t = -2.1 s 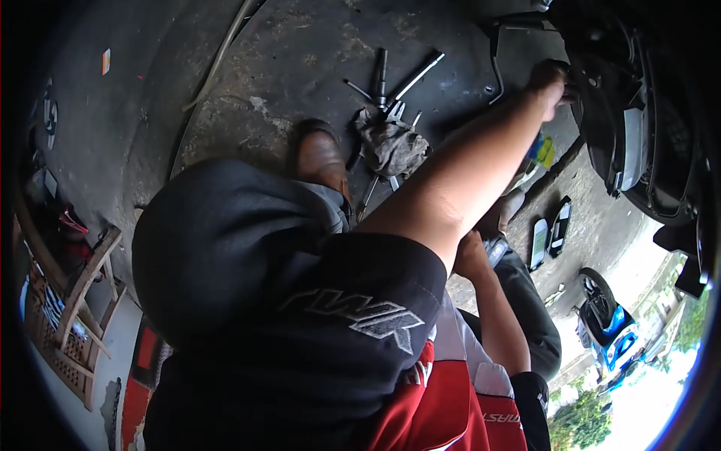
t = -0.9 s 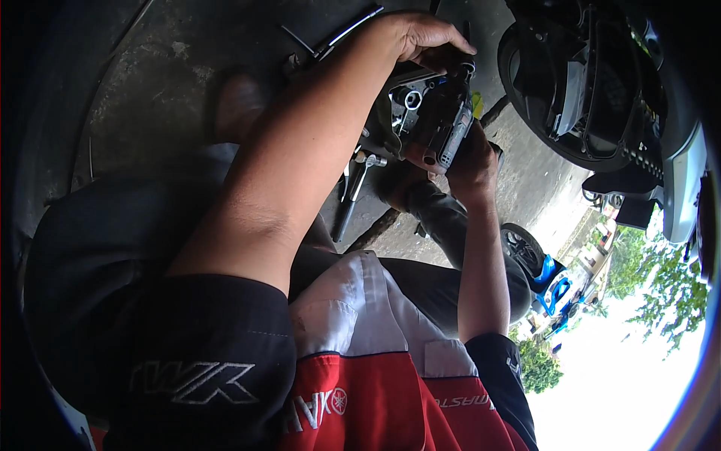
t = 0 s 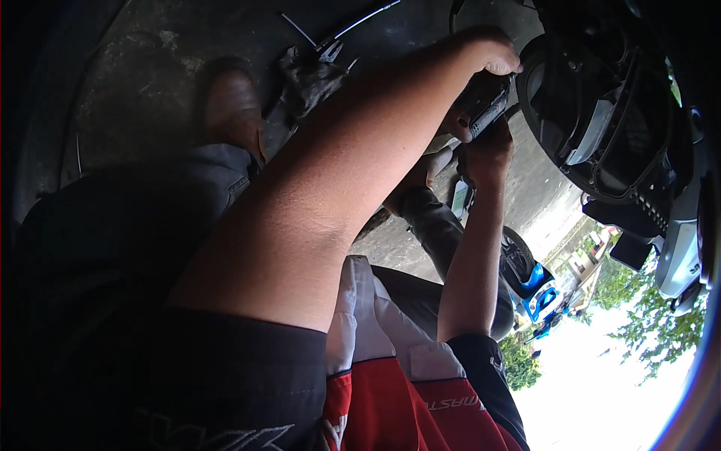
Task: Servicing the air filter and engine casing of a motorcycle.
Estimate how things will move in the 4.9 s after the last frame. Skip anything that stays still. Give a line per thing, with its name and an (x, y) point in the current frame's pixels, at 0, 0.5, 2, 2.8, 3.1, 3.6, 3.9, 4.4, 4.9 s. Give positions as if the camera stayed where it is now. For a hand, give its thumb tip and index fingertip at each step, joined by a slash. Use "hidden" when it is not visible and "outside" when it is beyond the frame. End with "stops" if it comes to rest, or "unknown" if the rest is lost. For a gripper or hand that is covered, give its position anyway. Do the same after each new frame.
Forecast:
cordless impact wrench: (481, 108) (487, 107) (487, 79) (487, 104) (485, 185) (478, 161) (475, 156) (481, 159) (488, 153)
long dark socket: hidden hidden hidden hidden (521, 123) (510, 104) (505, 99) (502, 113) (506, 112)
left hand: (524, 70)/(508, 60) (532, 71)/(517, 65) (547, 53)/(539, 54) (523, 51)/(518, 57) (502, 118)/(507, 105) (515, 76)/(515, 78) (510, 71)/(510, 72) (512, 85)/(514, 83) (526, 85)/(523, 89)
right hand: (464, 121)/(483, 106) (457, 115)/(483, 105) (463, 109)/(487, 98) (465, 123)/(486, 110) (475, 201)/(488, 172) (458, 165)/(477, 141) (458, 163)/(475, 138) (461, 167)/(476, 146) (459, 158)/(472, 139)

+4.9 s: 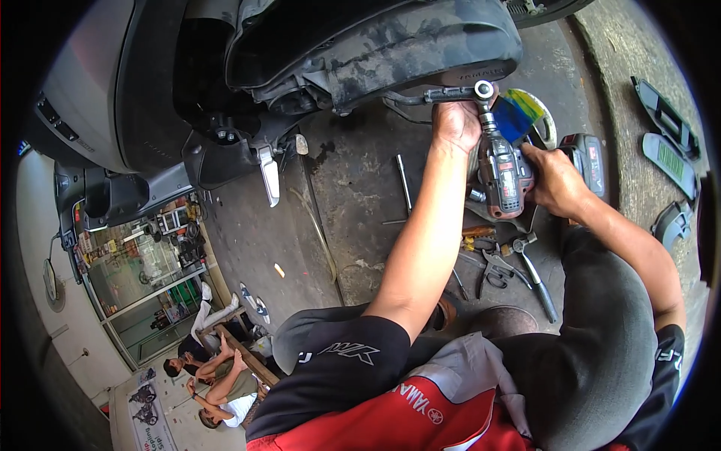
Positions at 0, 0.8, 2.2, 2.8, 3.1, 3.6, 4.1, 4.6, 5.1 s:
cordless impact wrench: (504, 175) (501, 174) (490, 286) stops
grey rag: hidden hidden (445, 142) outside outside (386, 65) (436, 248) stops
left hand: (452, 72)/(469, 65) (482, 97)/(496, 94) (394, 199)/(399, 170) (377, 169)/(379, 161) (383, 162)/(387, 157) (350, 167)/(365, 157) (441, 211)/(423, 197) (426, 233)/(414, 215) (456, 231)/(449, 206)
right hand: (534, 186)/(524, 156) (531, 188)/(523, 152) (431, 196)/(437, 152) (356, 15)/outside (348, 24)/outside (355, 144)/(339, 130) (677, 131)/(669, 102) (671, 230)/(676, 244) (678, 206)/(687, 207)

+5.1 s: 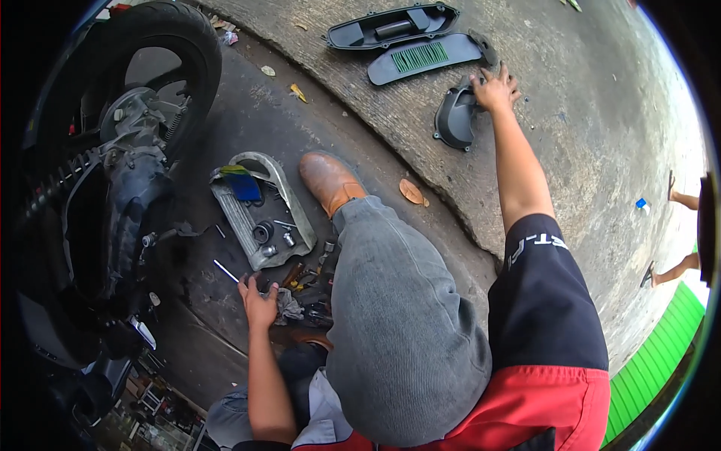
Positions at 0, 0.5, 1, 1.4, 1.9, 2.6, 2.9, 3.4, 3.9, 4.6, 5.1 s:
flat black disc plate with a hole: (486, 53) (479, 84) (240, 183) (174, 291) (135, 272) (130, 268) hidden hidden hidden hidden hidden
round black plastic duct cover: (456, 117) (456, 117) (456, 117) (456, 117) (456, 117) (456, 117) (456, 117) (467, 106) (438, 88) (125, 306) (126, 274)
left hand: (273, 286)/(257, 274) (279, 272)/(263, 260) (231, 226)/(209, 209) (184, 282)/(173, 274) (148, 263)/(149, 260) (128, 267)/(138, 266) (129, 257)/(133, 264) (134, 289)/(142, 290) (203, 242)/(197, 237) (153, 331)/(129, 314) (147, 281)/(143, 269)
right hand: (470, 81)/(485, 70) (497, 92)/(505, 85) (265, 154)/(262, 134) (149, 288)/(149, 272) (127, 280)/(121, 268) (133, 270)/(127, 261) (347, 72)/(357, 53) (450, 121)/(488, 115) (499, 99)/(438, 65) (116, 276)/(84, 235) (123, 293)/(110, 286)

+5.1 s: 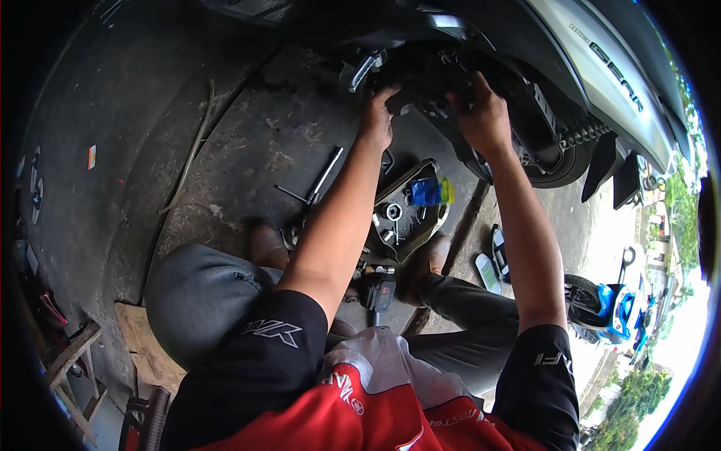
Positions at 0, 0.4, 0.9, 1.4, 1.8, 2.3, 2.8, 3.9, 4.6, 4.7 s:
round black plastic duct cover: (430, 79) (432, 77) (435, 74) (441, 77) (447, 101) (427, 90) (409, 81) (421, 70) hidden hidden
left hand: (396, 91)/(391, 78) (406, 87)/(394, 69) (421, 86)/(399, 65) (422, 80)/(416, 72) (418, 68)/(422, 68) (420, 64)/(417, 59) (420, 71)/(415, 65) (421, 76)/(427, 73) (420, 70)/(421, 65) (421, 69)/(422, 65)
right hand: (451, 95)/(465, 82) (455, 93)/(465, 82) (461, 96)/(473, 87) (433, 95)/(475, 84) (461, 112)/(499, 95) (410, 241)/(411, 243) (407, 218)/(410, 220) (424, 85)/(437, 91) (456, 67)/(486, 49) (459, 69)/(483, 50)

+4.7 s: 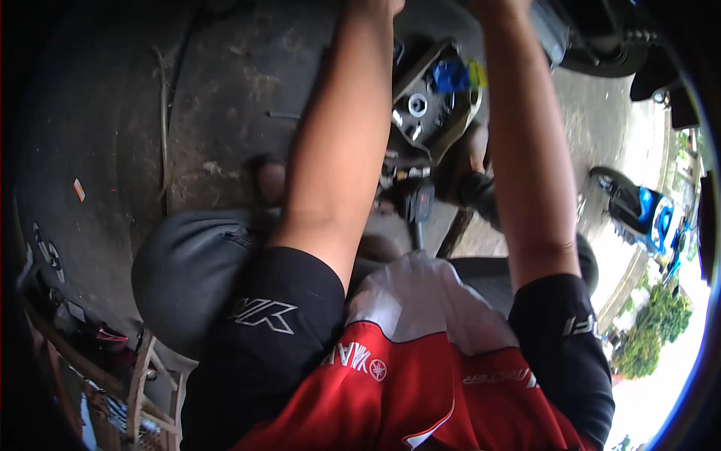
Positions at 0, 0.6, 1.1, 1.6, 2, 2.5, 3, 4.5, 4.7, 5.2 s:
small steel bolt: hidden hidden hidden hidden hidden hidden hidden (440, 89) (441, 22) outside

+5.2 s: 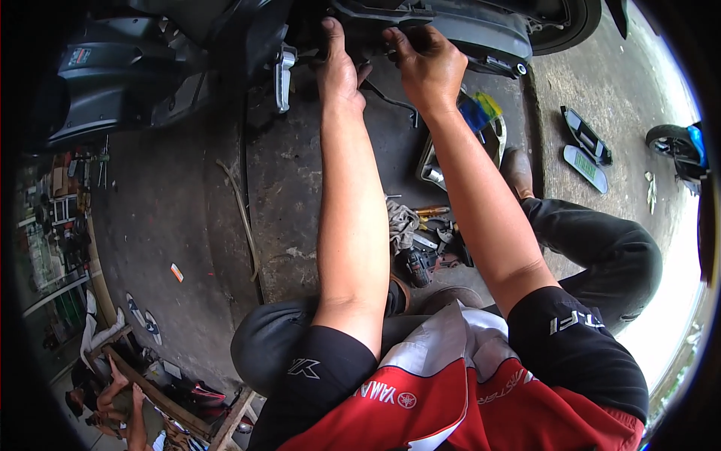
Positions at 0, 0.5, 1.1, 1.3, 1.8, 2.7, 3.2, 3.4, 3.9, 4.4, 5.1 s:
T-handle socket wrench: (377, 156) (377, 156) (377, 156) (377, 156) (377, 156) (329, 168) (403, 123) (424, 110) (432, 87) (430, 84) (439, 70)
left hand: (330, 20)/(337, 36) (325, 22)/(331, 40) (324, 22)/(317, 41) (320, 20)/(313, 38) (391, 134)/(396, 141) (341, 172)/(329, 175) (380, 132)/(364, 138) (376, 88)/(372, 99) (375, 54)/(377, 72) (383, 57)/(368, 71) (384, 50)/(383, 62)
right hand: (388, 31)/(403, 34) (386, 35)/(397, 34) (442, 118)/(451, 114) (480, 159)/(487, 157) (447, 151)/(450, 157) (395, 193)/(398, 190) (367, 165)/(367, 162) (365, 141)/(365, 149) (373, 98)/(354, 118) (367, 115)/(365, 127) (383, 96)/(365, 105)

